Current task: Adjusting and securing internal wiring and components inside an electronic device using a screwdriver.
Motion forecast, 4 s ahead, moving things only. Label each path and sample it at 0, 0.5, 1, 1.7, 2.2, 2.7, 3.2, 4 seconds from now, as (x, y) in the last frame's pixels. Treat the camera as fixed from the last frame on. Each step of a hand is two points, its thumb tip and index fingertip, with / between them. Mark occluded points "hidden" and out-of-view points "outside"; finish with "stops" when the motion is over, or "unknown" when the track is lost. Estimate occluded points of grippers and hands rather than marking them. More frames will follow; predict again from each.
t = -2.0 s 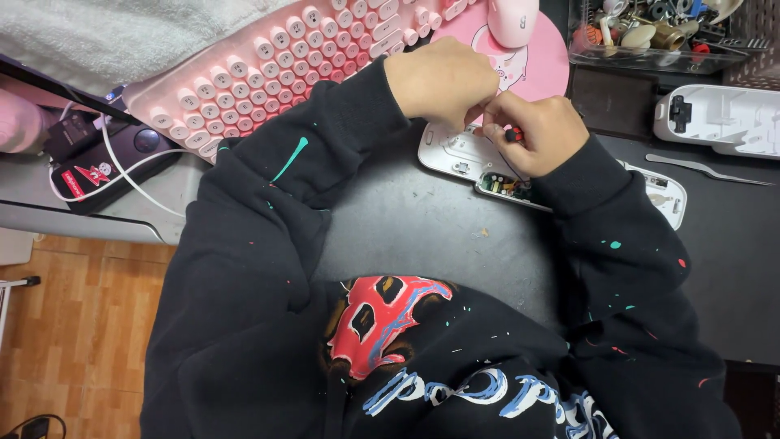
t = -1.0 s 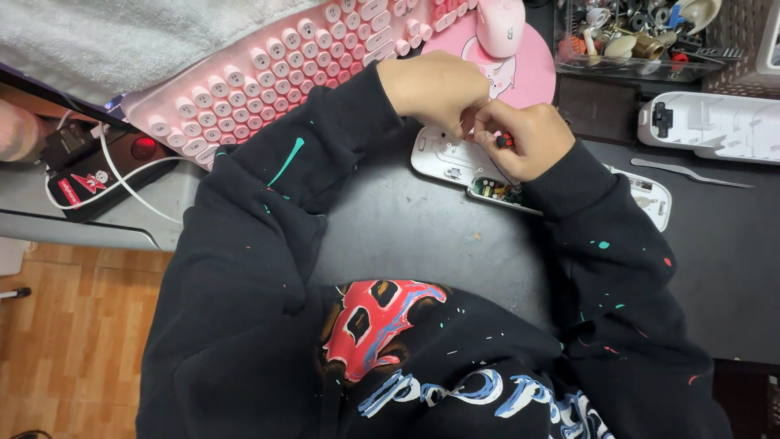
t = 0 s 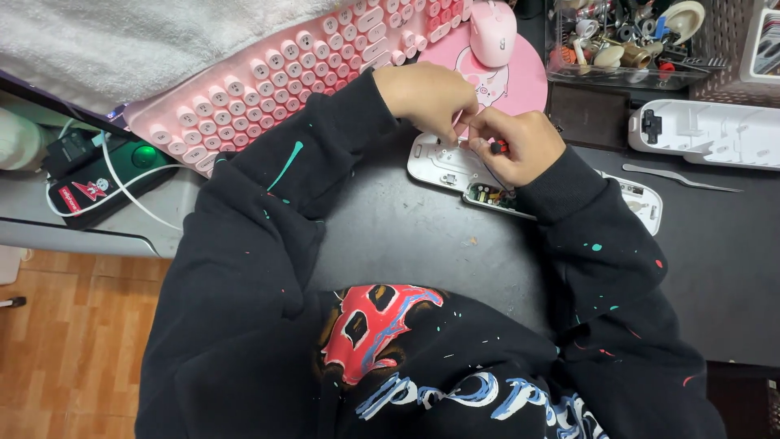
red-handled screwdriver: (500, 146) (502, 135) (502, 135) (500, 137) (488, 140) (481, 146) (476, 150) (476, 150)
right hand: (482, 141)/(472, 136) (481, 132)/(476, 124) (484, 134)/(474, 126) (472, 131)/(472, 127) (475, 142)/(465, 136) (468, 143)/(466, 134) (462, 147)/(466, 137) (462, 148)/(469, 135)

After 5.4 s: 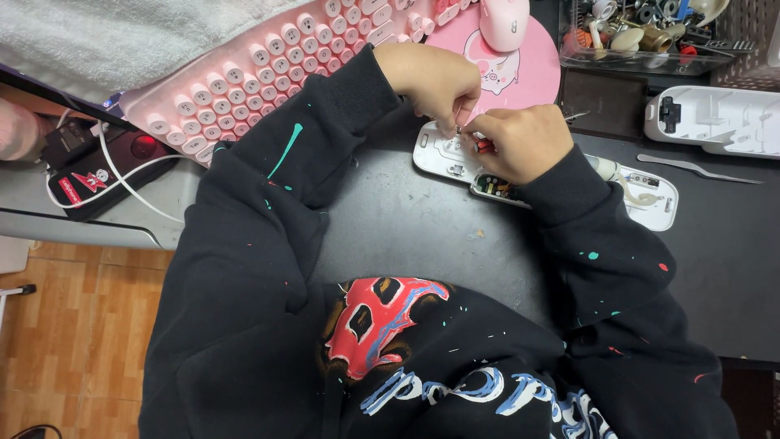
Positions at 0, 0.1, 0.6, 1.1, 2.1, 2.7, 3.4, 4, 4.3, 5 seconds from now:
red-handled screwdriver: (485, 145) (487, 145) (482, 137) (488, 122) (511, 91) (507, 93) (503, 97) stops
right hand: (470, 135)/(481, 134) (470, 136)/(480, 137) (467, 129)/(473, 124) (474, 128)/(469, 115) (514, 92)/(522, 72) (491, 97)/(519, 61) (501, 102)/(527, 58) (504, 106)/(525, 61) (483, 111)/(530, 74) (485, 107)/(529, 70)

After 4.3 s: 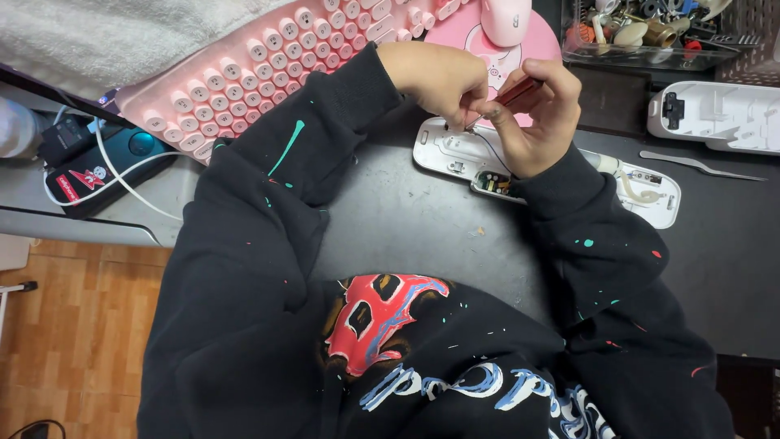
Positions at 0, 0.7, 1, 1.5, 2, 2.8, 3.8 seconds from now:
right hand: (482, 105)/(530, 67) (485, 101)/(529, 63) (497, 95)/(533, 50) (500, 94)/(533, 55) (508, 102)/(533, 56) (505, 98)/(540, 51) (480, 105)/(535, 68)

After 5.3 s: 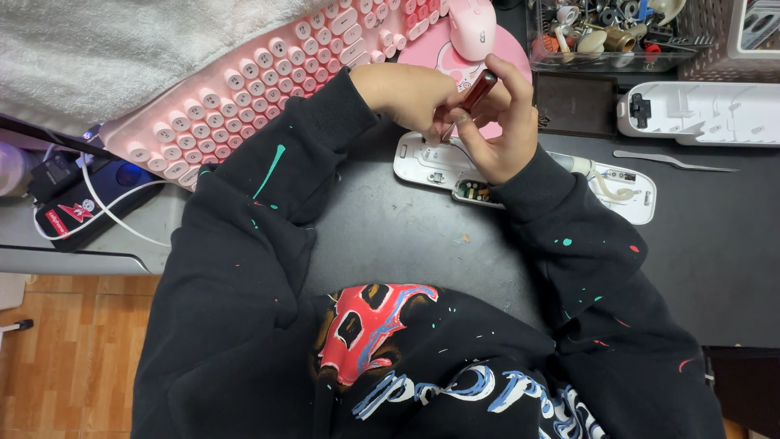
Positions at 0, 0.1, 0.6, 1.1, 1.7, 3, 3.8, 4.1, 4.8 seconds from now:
red-handled screwdriver: (470, 100) (472, 101) (473, 104) (475, 106) (470, 99) (473, 108) (477, 111) stops
right hand: (457, 110)/(490, 61) (455, 110)/(494, 61) (475, 116)/(490, 66) (451, 114)/(492, 78) (459, 114)/(491, 64) (462, 120)/(492, 83) (450, 115)/(491, 81) (476, 124)/(487, 85) (454, 116)/(494, 86)

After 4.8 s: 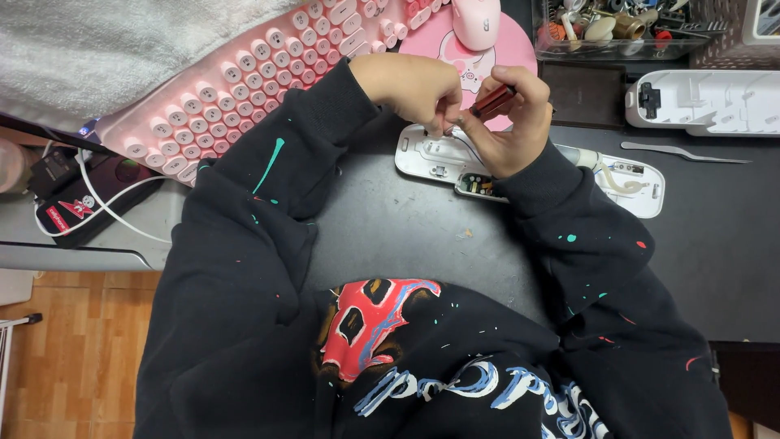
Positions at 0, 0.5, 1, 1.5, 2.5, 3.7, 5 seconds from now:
red-handled screwdriver: (484, 106) (505, 87) (496, 89) (486, 97) (482, 109) (587, 355) (589, 360)
left hand: (432, 132)/(437, 132) (433, 133)/(440, 137) (433, 136)/(439, 134) (433, 133)/(437, 135) (446, 132)/(430, 125) (425, 111)/(431, 123) (441, 126)/(444, 140)
right hand: (456, 107)/(498, 75) (505, 82)/(556, 23) (496, 87)/(539, 24) (478, 102)/(515, 41) (457, 110)/(493, 78) (587, 416)/outside (590, 426)/outside

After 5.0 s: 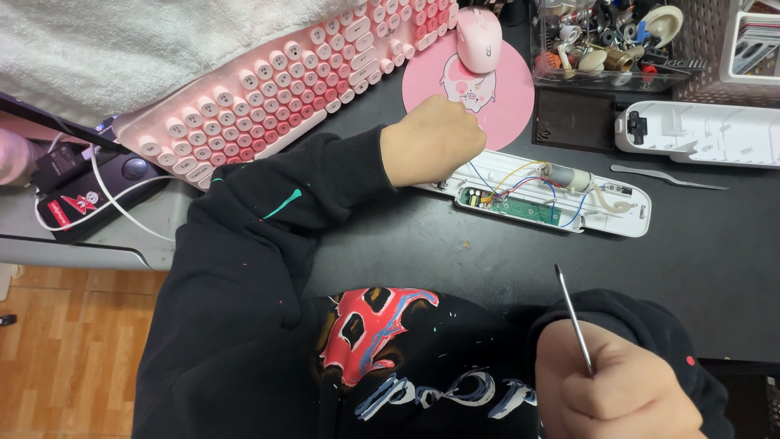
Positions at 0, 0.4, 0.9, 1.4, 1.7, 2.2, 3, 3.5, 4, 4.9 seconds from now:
red-handled screwdriver: (587, 363) (588, 362) (582, 362) (587, 359) (585, 360) (578, 345) (534, 168) (518, 136) (516, 132) (512, 134)
left hand: (445, 141)/(448, 154) (445, 140)/(447, 154) (446, 145)/(450, 156) (446, 145)/(451, 156) (446, 143)/(450, 155) (449, 145)/(452, 155) (449, 150)/(448, 152) (449, 157)/(443, 152) stops
right hand: (589, 425)/outside (586, 420)/(618, 438) (583, 420)/outside (585, 413)/outside (583, 409)/outside (565, 382)/(591, 423) (509, 194)/(505, 167) (490, 130)/(492, 133) (487, 127)/(490, 130) (483, 131)/(489, 132)

